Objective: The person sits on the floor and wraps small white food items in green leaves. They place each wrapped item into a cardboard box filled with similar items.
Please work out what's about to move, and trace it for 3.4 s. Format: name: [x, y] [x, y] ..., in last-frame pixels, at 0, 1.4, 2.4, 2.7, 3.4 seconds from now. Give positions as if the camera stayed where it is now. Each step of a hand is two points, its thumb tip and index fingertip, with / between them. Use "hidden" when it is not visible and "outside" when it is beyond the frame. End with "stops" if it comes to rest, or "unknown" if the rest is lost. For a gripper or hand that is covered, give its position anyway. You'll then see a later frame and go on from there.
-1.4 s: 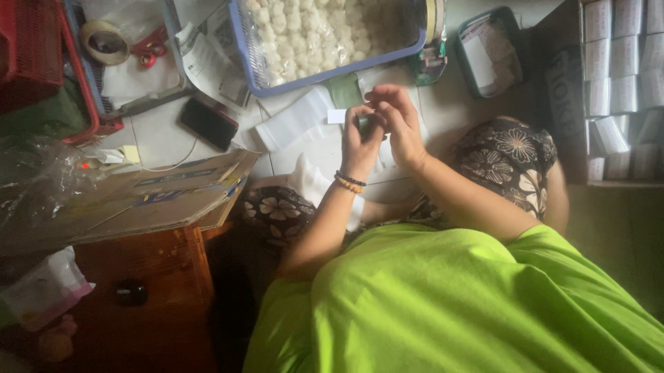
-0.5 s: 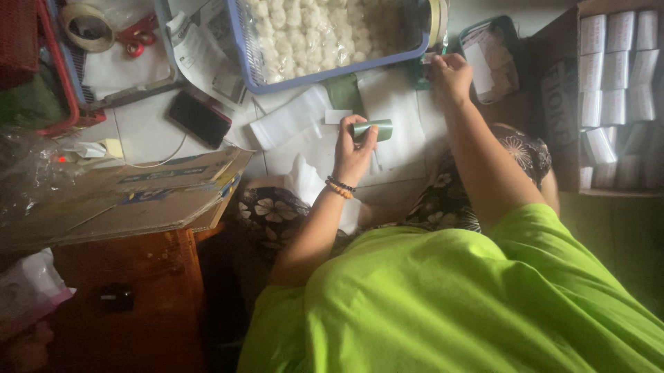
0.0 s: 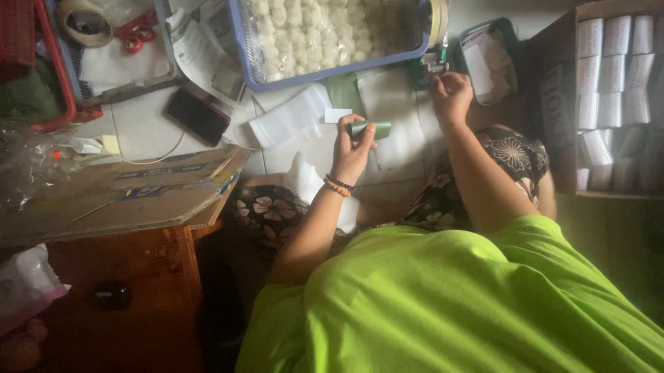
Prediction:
leaf-wrapped packet with label: [370, 131] [389, 145] [406, 158] [607, 151] [604, 168]
left hand: [372, 128]/[363, 122] [381, 158]/[382, 127] [401, 178]/[394, 114] [389, 166]/[369, 111] [386, 166]/[378, 124]
right hand: [436, 70]/[443, 71] [398, 160]/[390, 133] [418, 176]/[420, 148] [619, 136]/[612, 135] [599, 151]/[603, 146]

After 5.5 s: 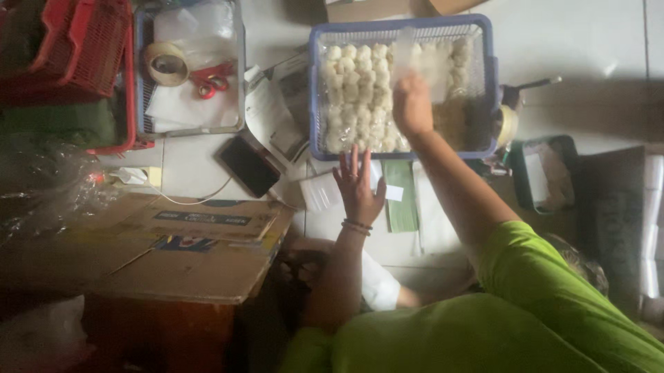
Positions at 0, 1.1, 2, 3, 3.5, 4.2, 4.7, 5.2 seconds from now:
white food piece in clear film: [412, 83] [414, 179] [420, 220] [422, 235] [426, 227] [419, 241] [439, 214] [458, 211]
small white paper label: [393, 193] [393, 193] [393, 193] [393, 193] [393, 193] [393, 193] [393, 193] [373, 176]
left hand: [383, 178]/[367, 149] [382, 171]/[397, 164] [407, 206]/[416, 198] [408, 218]/[420, 213] [419, 229]/[423, 209] [415, 233]/[410, 220] [392, 192]/[388, 159] [379, 175]/[374, 170]
right hand: [395, 82]/[398, 60] [424, 175]/[410, 169] [427, 237]/[430, 203] [439, 250]/[436, 235] [433, 239]/[430, 225] [423, 255]/[423, 238] [440, 225]/[445, 210] [459, 220]/[459, 206]

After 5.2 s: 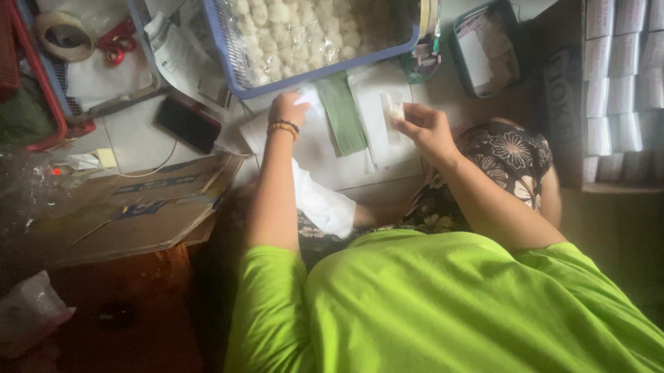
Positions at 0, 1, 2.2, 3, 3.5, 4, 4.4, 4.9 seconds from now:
white food piece in clear film: [395, 114] [403, 107] [388, 117] [357, 114] [358, 113] [379, 91] [362, 111] [362, 112]
small white paper label: [306, 100] [371, 115] [449, 98] stops
left hand: [315, 99]/[311, 95] [382, 110]/[373, 98] [330, 113]/[329, 116] [349, 117]/[343, 113] [344, 111]/[340, 105] [336, 111]/[336, 99] [350, 114]/[349, 110] [330, 109]/[336, 99]
right hand: [396, 123]/[397, 110] [404, 114]/[403, 102] [390, 122]/[391, 113] [362, 112]/[354, 111] [360, 110]/[355, 109] [384, 91]/[378, 90] [369, 112]/[361, 109] [368, 114]/[360, 109]

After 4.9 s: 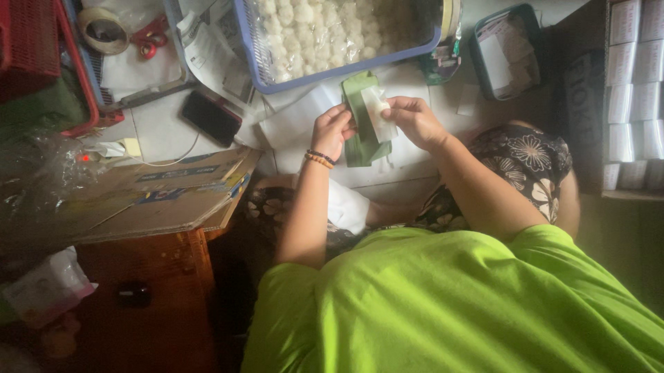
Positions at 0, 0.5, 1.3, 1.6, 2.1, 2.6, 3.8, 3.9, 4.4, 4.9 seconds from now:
white food piece in clear film: [380, 111] [380, 106] [374, 113] [382, 106] [374, 118] [381, 114] [412, 74] [415, 72] [435, 78] [413, 93]
green leaf strip: [363, 119] [366, 121] [365, 123] [362, 121] [359, 108] [362, 116] [287, 112] [290, 111] [324, 94] [334, 182]
left hand: [349, 107]/[355, 98] [359, 112]/[356, 99] [358, 116]/[358, 109] [360, 113]/[359, 104] [371, 118]/[360, 102] [374, 115]/[357, 91] [279, 104]/[272, 96] [275, 102]/[269, 95] [320, 92]/[318, 79] [322, 205]/[336, 187]
right hand: [386, 113]/[378, 108] [386, 109]/[378, 104] [378, 117]/[376, 108] [384, 110]/[382, 103] [381, 117]/[373, 117] [384, 111]/[379, 110] [421, 75]/[413, 73] [425, 72]/[414, 70] [445, 78]/[432, 76] [423, 93]/[412, 92]

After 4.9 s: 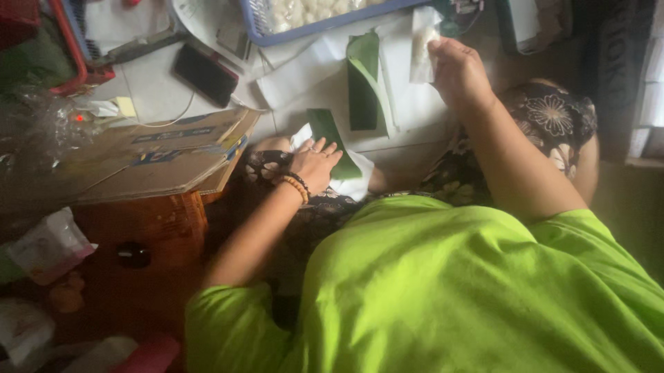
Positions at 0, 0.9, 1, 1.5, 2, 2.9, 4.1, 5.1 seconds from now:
white food piece in clear film: [424, 44] [381, 89] [380, 83] [375, 79] [368, 82] hidden hidden hidden
green leaf strip: [333, 143] [355, 77] [357, 69] [369, 70] [365, 80] [376, 81] [377, 80] [393, 83]
clear plastic wrapping sheet: hidden hidden hidden hidden hidden [297, 72] [297, 72] [318, 59]
left hand: [324, 169]/[339, 151] [345, 64]/[360, 66] [352, 70]/[365, 61] [365, 73]/[381, 73] [365, 74]/[373, 76] [369, 83]/[377, 79] [385, 95]/[381, 84] [325, 49]/[319, 48]
right hand: [436, 43]/[424, 42] [393, 92]/[383, 81] [389, 89]/[379, 74] [383, 85]/[384, 73] [393, 110]/[373, 98] [382, 85]/[397, 87] [387, 90]/[388, 79] [399, 81]/[396, 79]

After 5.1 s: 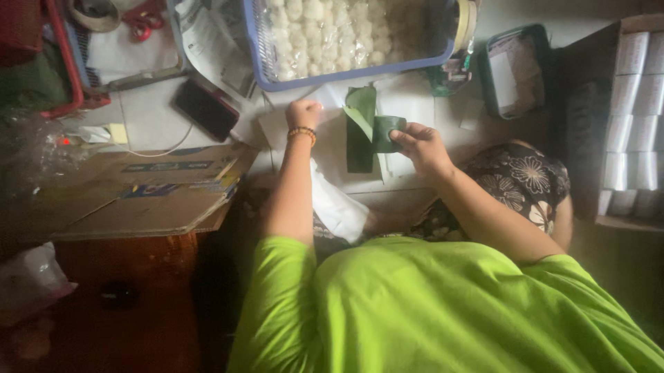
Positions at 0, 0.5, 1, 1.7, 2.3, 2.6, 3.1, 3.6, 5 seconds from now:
green leaf strip: [389, 134] [368, 117] [369, 121] [367, 128] [368, 133] [363, 127] [363, 125] [364, 125] [367, 136]
small white paper label: [472, 114] [472, 114] [472, 114] [472, 114] [436, 119] [417, 121] [381, 126] [371, 128] [373, 134]
clear plastic wrapping sheet: [320, 106] [364, 125] [369, 130] [371, 134] [381, 130] [375, 125] [376, 116] [377, 116] [377, 136]
left hand: [326, 96]/[320, 95] [360, 120]/[354, 108] [366, 129]/[349, 116] [365, 139]/[362, 127] [363, 140]/[349, 117] [356, 136]/[338, 113] [363, 133]/[341, 108] [363, 133]/[341, 107] [348, 138]/[370, 123]
right hand: [395, 133]/[391, 130] [374, 122]/[370, 118] [375, 129]/[372, 121] [374, 137]/[370, 129] [456, 108]/[471, 98] [456, 106]/[468, 94] [389, 122]/[389, 110] [386, 135]/[386, 125] [367, 159]/[377, 138]

